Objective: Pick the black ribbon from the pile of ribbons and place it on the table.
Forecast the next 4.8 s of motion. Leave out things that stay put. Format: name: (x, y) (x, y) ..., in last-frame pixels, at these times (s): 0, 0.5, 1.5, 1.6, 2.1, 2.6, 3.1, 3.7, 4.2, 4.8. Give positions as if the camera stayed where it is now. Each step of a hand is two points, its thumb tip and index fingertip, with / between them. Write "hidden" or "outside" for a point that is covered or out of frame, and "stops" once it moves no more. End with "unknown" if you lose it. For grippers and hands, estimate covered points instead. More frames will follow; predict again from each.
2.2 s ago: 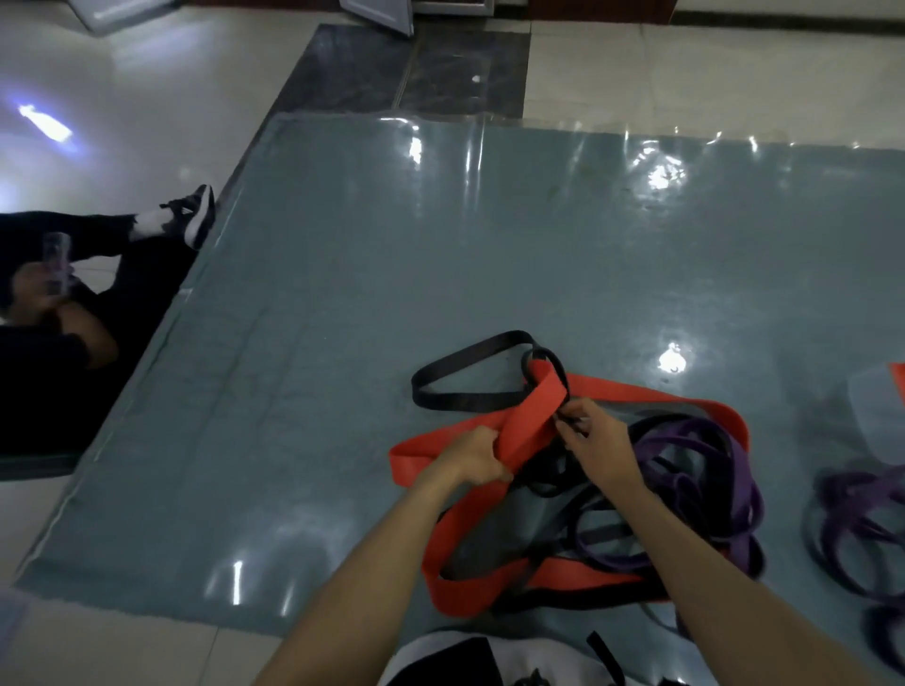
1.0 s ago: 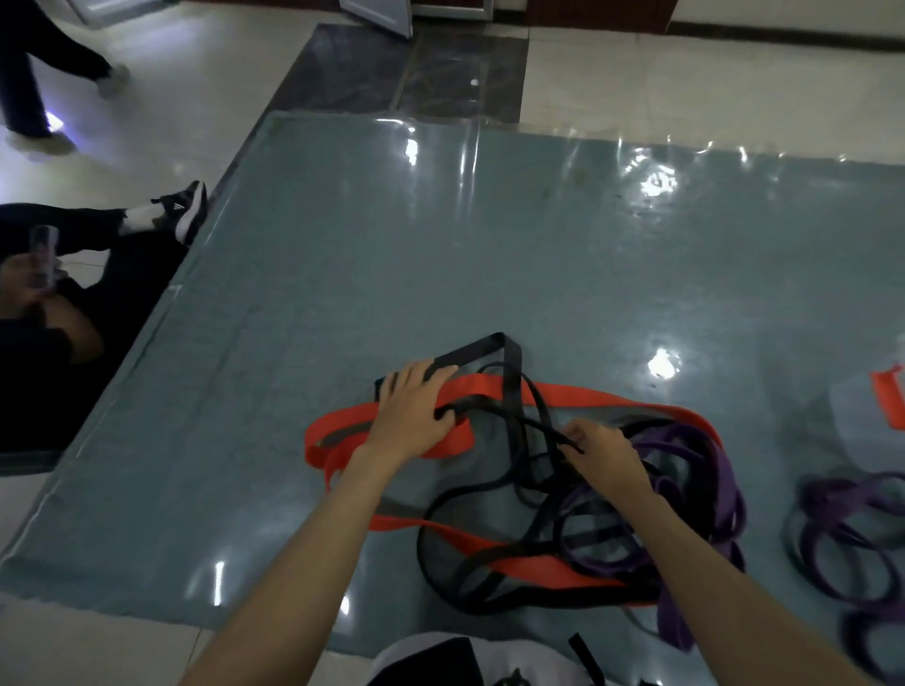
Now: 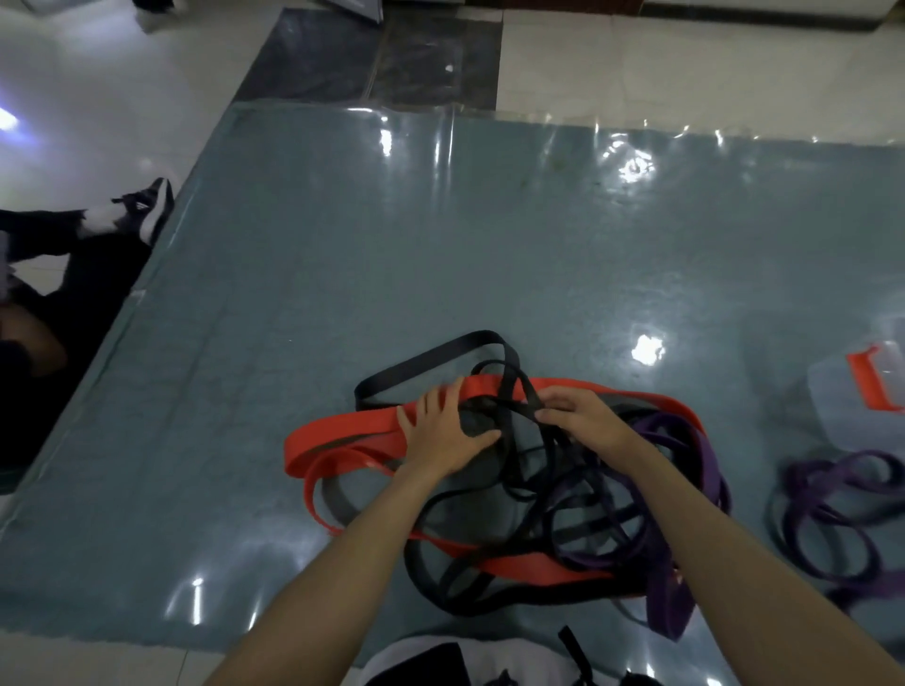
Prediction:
wide black ribbon: (474, 341) (474, 341) (497, 352) (496, 346) (497, 351) (503, 375) (542, 396) (579, 366) (555, 370) (531, 381)
red ribbon: (389, 431) (429, 412) (443, 391) (443, 383) (387, 439) (387, 439) (387, 439) (387, 439) (397, 445) (390, 447)
thin black ribbon: (523, 438) (543, 450) (538, 427) (537, 421) (517, 451) (475, 457) (482, 479) (528, 457) (506, 481) (506, 481)
left hand: (498, 430)/(458, 375) (418, 418)/(400, 397) (431, 368)/(411, 364) (430, 379)/(419, 366) (519, 380)/(521, 400) (459, 418)/(447, 416) (472, 436)/(471, 438) (547, 454)/(537, 460) (364, 444)/(361, 410) (376, 408)/(371, 398)
right hand: (540, 418)/(531, 410) (585, 418)/(579, 401) (585, 373)/(590, 361) (571, 370)/(578, 360) (534, 400)/(516, 389) (534, 479)/(528, 475) (558, 426)/(557, 412) (584, 386)/(602, 391) (562, 390)/(579, 390) (512, 417)/(515, 432)

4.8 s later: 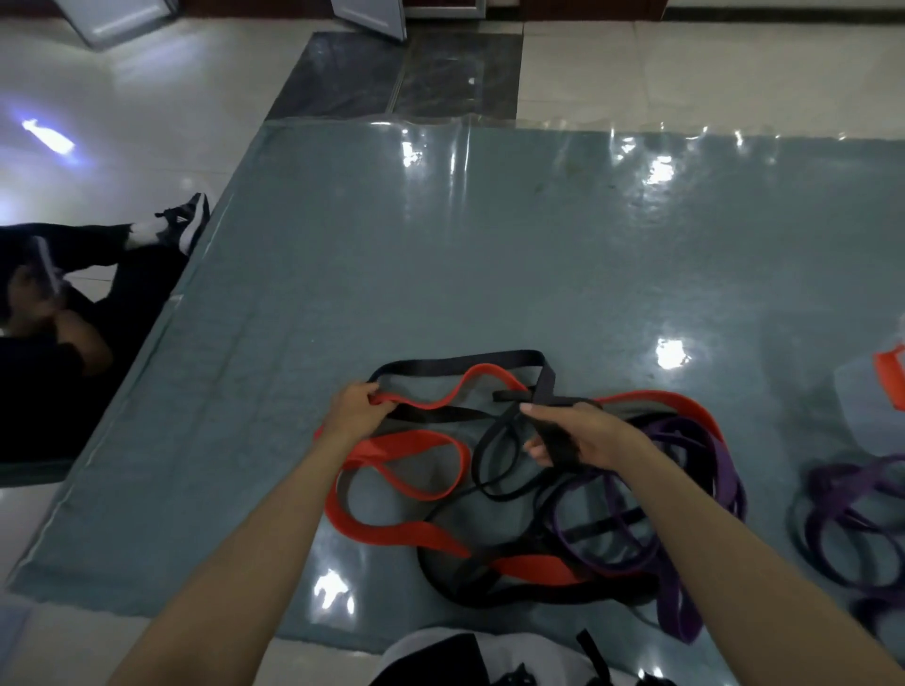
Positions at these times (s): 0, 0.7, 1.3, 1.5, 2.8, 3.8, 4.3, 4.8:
wide black ribbon: (540, 379) (506, 361) (504, 370) (508, 376) (440, 415) (423, 451) (502, 414) (542, 411)
red ribbon: (403, 441) (403, 442) (392, 441) (390, 443) (546, 424) (545, 563) stops
left hand: (391, 405)/(387, 395) (343, 392)/(340, 359) (353, 494)/(313, 425) (346, 465)/(330, 439) (451, 464)/(442, 467) (350, 384)/(359, 399) (567, 445)/(553, 457) (533, 415)/(523, 398)
right hand: (520, 412)/(524, 429) (555, 429)/(573, 415) (531, 413)/(545, 414) (543, 410)/(549, 410) (574, 409)/(605, 377) (565, 442)/(549, 445) (551, 431)/(529, 421) (528, 437)/(528, 408)

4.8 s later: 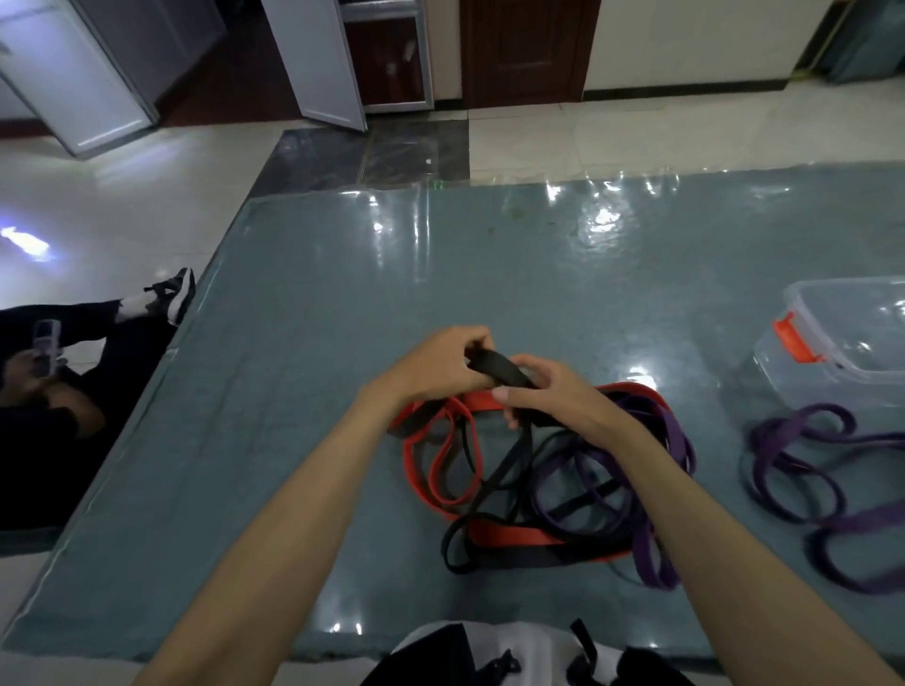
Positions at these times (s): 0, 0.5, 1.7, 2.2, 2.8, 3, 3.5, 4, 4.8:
wide black ribbon: (502, 373) (502, 316) (546, 353) (527, 372) (490, 388) (488, 388) (483, 387) (495, 392) (481, 407)
purple ribbon: (608, 488) (608, 488) (636, 475) (636, 476) (639, 420) (657, 417) (643, 429) (630, 411) (621, 415)
left hand: (495, 378)/(486, 366) (482, 290)/(472, 278) (576, 346)/(553, 346) (523, 367)/(521, 353) (492, 352)/(473, 337) (480, 356)/(463, 332) (481, 363)/(466, 346) (492, 364)/(479, 355) (479, 387)/(468, 375)
right hand: (492, 392)/(491, 375) (508, 382)/(516, 369) (654, 467)/(666, 433) (664, 454)/(658, 431) (648, 346)/(644, 334) (680, 323)/(686, 301) (684, 400)/(690, 378) (615, 482)/(603, 423) (655, 407)/(645, 400)

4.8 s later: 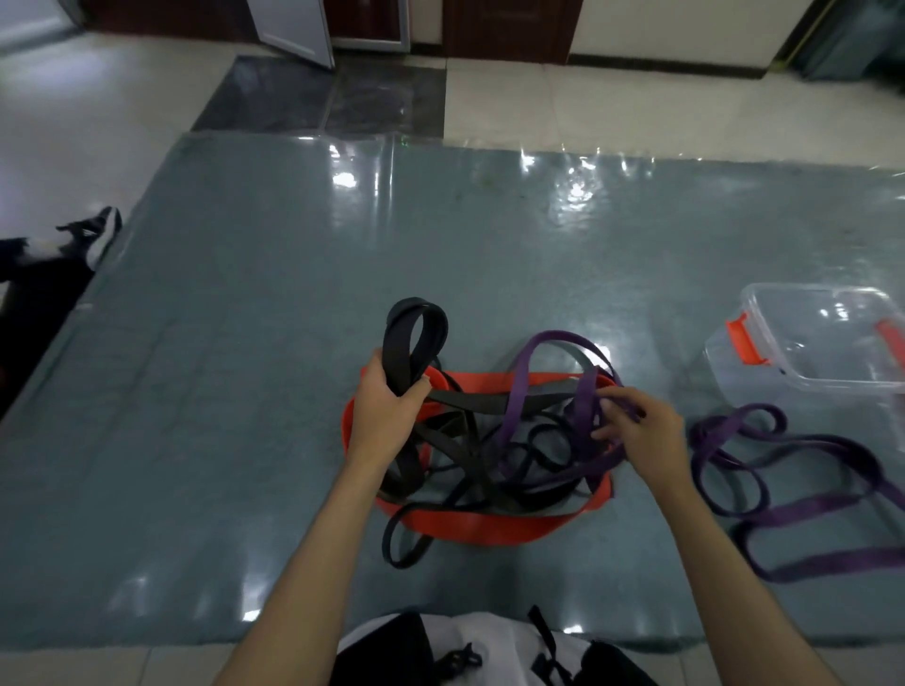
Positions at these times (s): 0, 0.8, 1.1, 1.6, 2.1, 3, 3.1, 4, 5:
wide black ribbon: (428, 399) (415, 411) (417, 390) (423, 383) (421, 413) (370, 438) (360, 443) (377, 458) (387, 405)
purple ribbon: (573, 410) (556, 412) (559, 407) (569, 403) (600, 402) (603, 410) stops
left hand: (427, 377)/(416, 364) (416, 376)/(404, 359) (417, 358)/(407, 345) (421, 352)/(411, 341) (420, 376)/(408, 357) (356, 406)/(338, 396) (344, 412)/(325, 402) (368, 418)/(354, 400) (381, 348)/(368, 343)
right hand: (607, 405)/(598, 397) (588, 418)/(601, 394) (526, 426)/(538, 387) (528, 443)/(536, 430) (613, 351)/(619, 355) (514, 454)/(530, 431) (519, 453)/(536, 438) (494, 465)/(511, 480) (574, 460)/(554, 431)

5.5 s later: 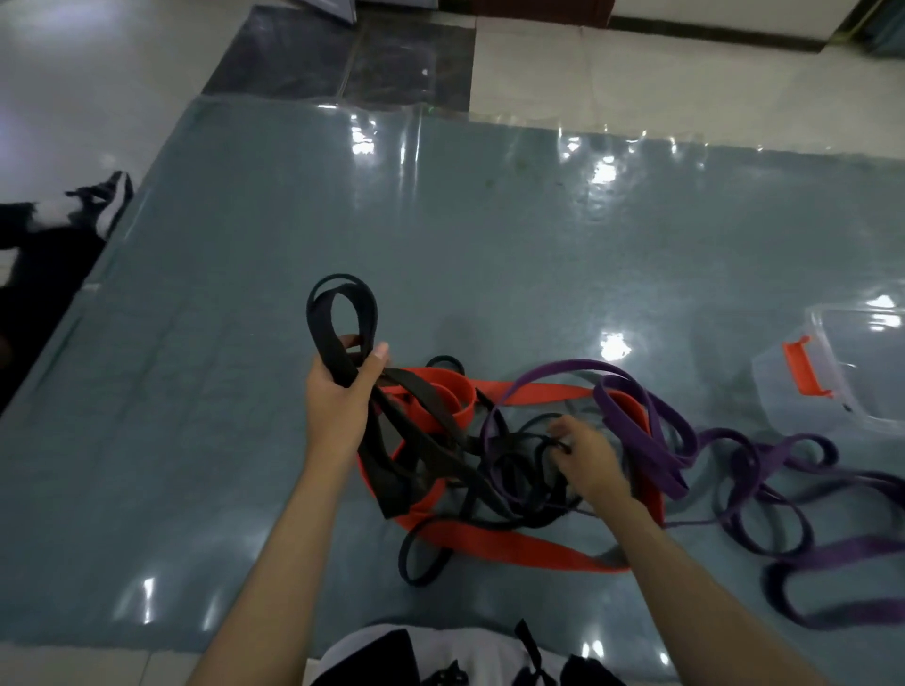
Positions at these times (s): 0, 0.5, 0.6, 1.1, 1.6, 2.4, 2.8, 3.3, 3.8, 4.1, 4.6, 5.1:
wide black ribbon: (389, 413) (405, 420) (405, 424) (380, 430) (397, 412) (380, 451) (405, 483) (386, 459) (409, 460) (382, 463) (443, 457) (438, 466)
left hand: (383, 344)/(369, 345) (399, 345)/(381, 344) (397, 348)/(379, 348) (359, 360)/(342, 361) (395, 349)/(379, 349) (380, 370)/(355, 369) (438, 399)/(416, 406) (383, 390)/(363, 384) (407, 431)/(371, 380) (547, 500)/(515, 450) (453, 465)/(464, 429) (443, 477)/(453, 441)
right hand: (555, 451)/(552, 430) (546, 451)/(558, 445) (548, 450)/(543, 450) (568, 455)/(548, 450) (575, 477)/(574, 451) (610, 472)/(627, 503) (616, 460)/(635, 506) (586, 506)/(588, 466) (686, 538)/(709, 522) (627, 507)/(623, 484) (572, 474)/(577, 455) (548, 539)/(555, 501)

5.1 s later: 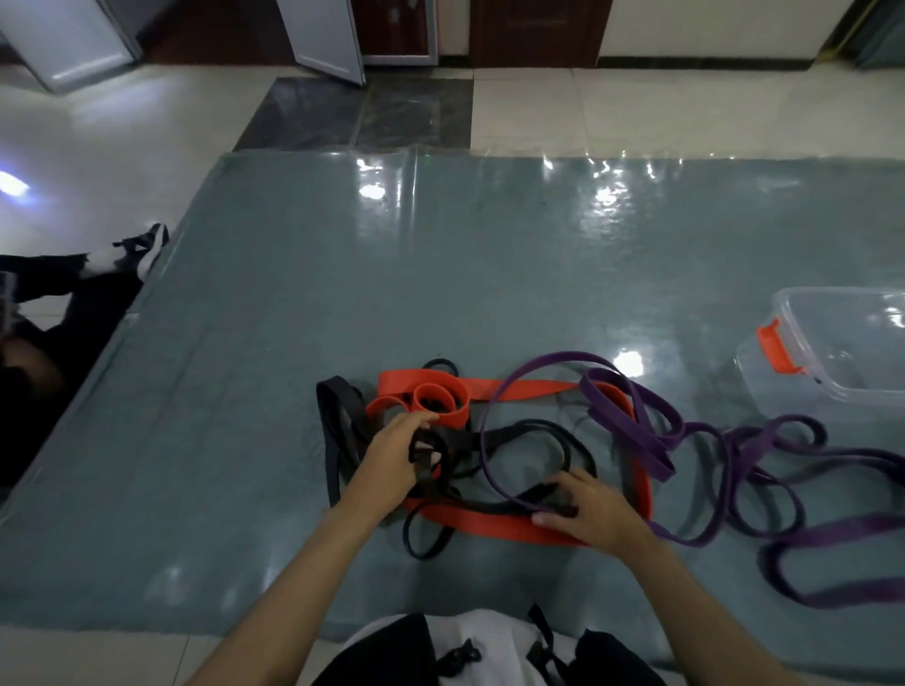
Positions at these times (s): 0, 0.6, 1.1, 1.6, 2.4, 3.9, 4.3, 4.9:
wide black ribbon: (431, 453) (391, 456) (411, 452) (413, 446) (386, 434) (339, 446) (336, 439) (345, 442)
left hand: (433, 458)/(441, 424) (474, 482)/(476, 435) (434, 515)/(442, 444) (399, 528)/(403, 488) (344, 442)/(334, 407) (312, 428)/(329, 421) (321, 413)/(329, 409) (318, 421)/(325, 399)
right hand: (535, 517)/(545, 485) (616, 442)/(613, 431) (578, 467)/(601, 442) (564, 465)/(580, 465) (520, 422)/(517, 402) (326, 454)/(351, 443) (324, 438)/(345, 430) (336, 427)/(364, 428)

